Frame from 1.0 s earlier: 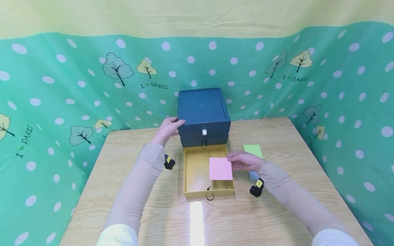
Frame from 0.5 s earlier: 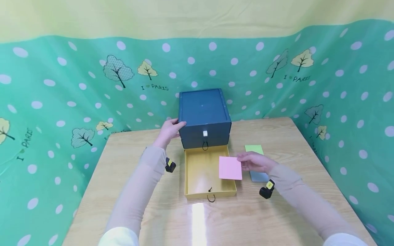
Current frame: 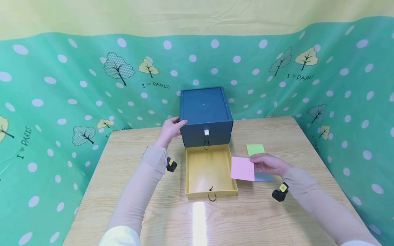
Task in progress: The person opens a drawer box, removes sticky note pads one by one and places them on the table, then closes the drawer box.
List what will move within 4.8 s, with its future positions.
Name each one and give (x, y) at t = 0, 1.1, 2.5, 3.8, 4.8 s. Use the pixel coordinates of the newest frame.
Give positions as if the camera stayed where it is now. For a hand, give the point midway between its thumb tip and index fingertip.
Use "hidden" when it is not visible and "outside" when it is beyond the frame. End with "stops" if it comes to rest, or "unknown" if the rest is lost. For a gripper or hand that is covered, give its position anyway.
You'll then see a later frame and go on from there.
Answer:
pink sticky note pad: (243, 169) (256, 185) (267, 199) stops
right hand: (248, 161) (262, 177) (271, 190) (270, 193) (267, 192)

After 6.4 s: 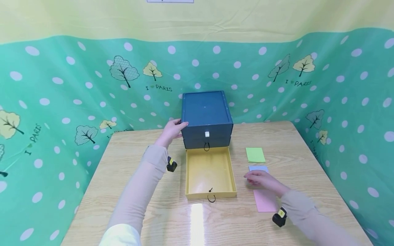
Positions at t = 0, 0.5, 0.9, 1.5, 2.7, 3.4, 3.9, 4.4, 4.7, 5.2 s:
yellow drawer: (210, 174) (209, 174) (208, 174) (208, 174) (208, 172) (209, 170) (210, 168) stops
right hand: (244, 178) (233, 190) (231, 195) (214, 215) (203, 205) (203, 197) (205, 192) (205, 190) (205, 188) (204, 186)

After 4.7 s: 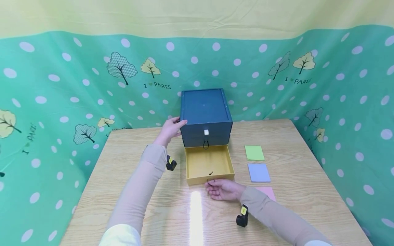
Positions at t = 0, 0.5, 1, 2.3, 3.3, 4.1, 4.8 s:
yellow drawer: (209, 165) (209, 164) (209, 163) (209, 162) (207, 161) stops
right hand: (204, 186) (203, 184) (202, 183) (203, 180) (201, 176) (201, 172) (201, 170)

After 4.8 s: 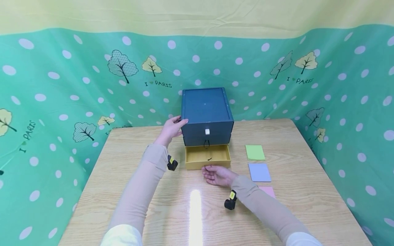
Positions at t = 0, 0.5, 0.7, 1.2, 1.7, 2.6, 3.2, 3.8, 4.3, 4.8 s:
right hand: (202, 170) (202, 169) (202, 168) (201, 165) (202, 164) (202, 160) (202, 157) (201, 155) stops

